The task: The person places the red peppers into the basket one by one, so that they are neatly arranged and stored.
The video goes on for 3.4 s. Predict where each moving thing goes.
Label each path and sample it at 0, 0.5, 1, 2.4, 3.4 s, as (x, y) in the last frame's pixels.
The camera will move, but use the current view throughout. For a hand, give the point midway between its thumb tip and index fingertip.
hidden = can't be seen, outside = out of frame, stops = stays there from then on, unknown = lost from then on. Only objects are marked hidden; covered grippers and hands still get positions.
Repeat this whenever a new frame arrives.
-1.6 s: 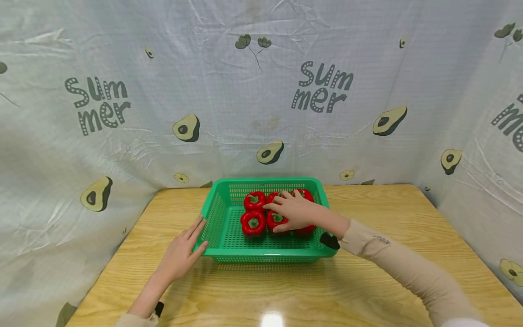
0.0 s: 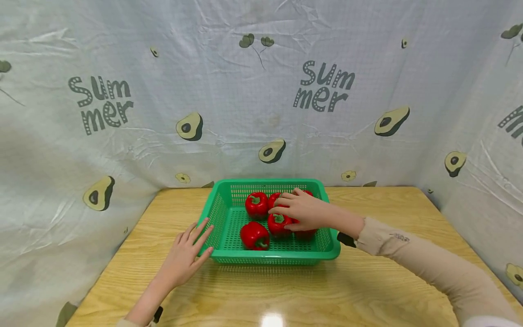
red bell pepper: (255, 236) (253, 235) (251, 235) (252, 225) (254, 225)
right hand: (274, 222) (252, 237) (246, 245) (246, 225) (257, 215)

